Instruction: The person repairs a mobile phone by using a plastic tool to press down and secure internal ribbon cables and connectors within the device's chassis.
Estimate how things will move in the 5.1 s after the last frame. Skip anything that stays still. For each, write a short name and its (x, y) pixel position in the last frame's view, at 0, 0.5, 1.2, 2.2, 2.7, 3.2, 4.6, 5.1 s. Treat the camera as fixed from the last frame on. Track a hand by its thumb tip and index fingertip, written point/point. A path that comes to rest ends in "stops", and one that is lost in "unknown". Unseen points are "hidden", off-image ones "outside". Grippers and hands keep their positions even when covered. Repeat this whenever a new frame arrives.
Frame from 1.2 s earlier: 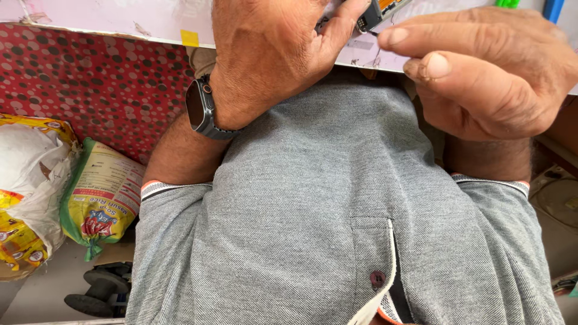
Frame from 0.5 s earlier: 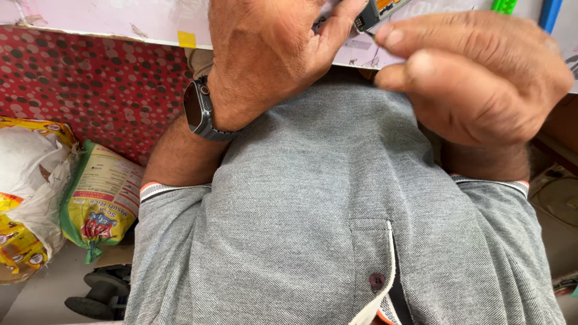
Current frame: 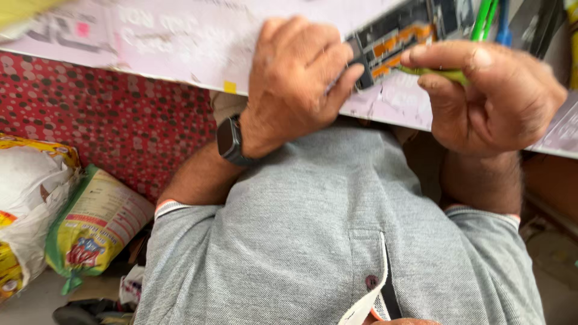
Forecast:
opened phone chassis with orange ribbon cables: (400, 41) (406, 33) (412, 40) (396, 41) stops
lime green precision screwdriver: (447, 75) (490, 63) (535, 68) (478, 99) (487, 96) (510, 102) hidden hidden
left hand: (356, 71)/(346, 54) (356, 80)/(344, 68) (361, 82)/(348, 69) (325, 92)/(325, 71) (323, 89)/(319, 77) (316, 86)/(312, 78) (347, 71)/(336, 71) (340, 56)/(333, 54)
right hand: (415, 83)/(464, 51) (475, 77)/(563, 38) (534, 74)/(560, 35) (523, 119)/(486, 93) (530, 116)/(498, 95) (536, 114)/(530, 95) unknown

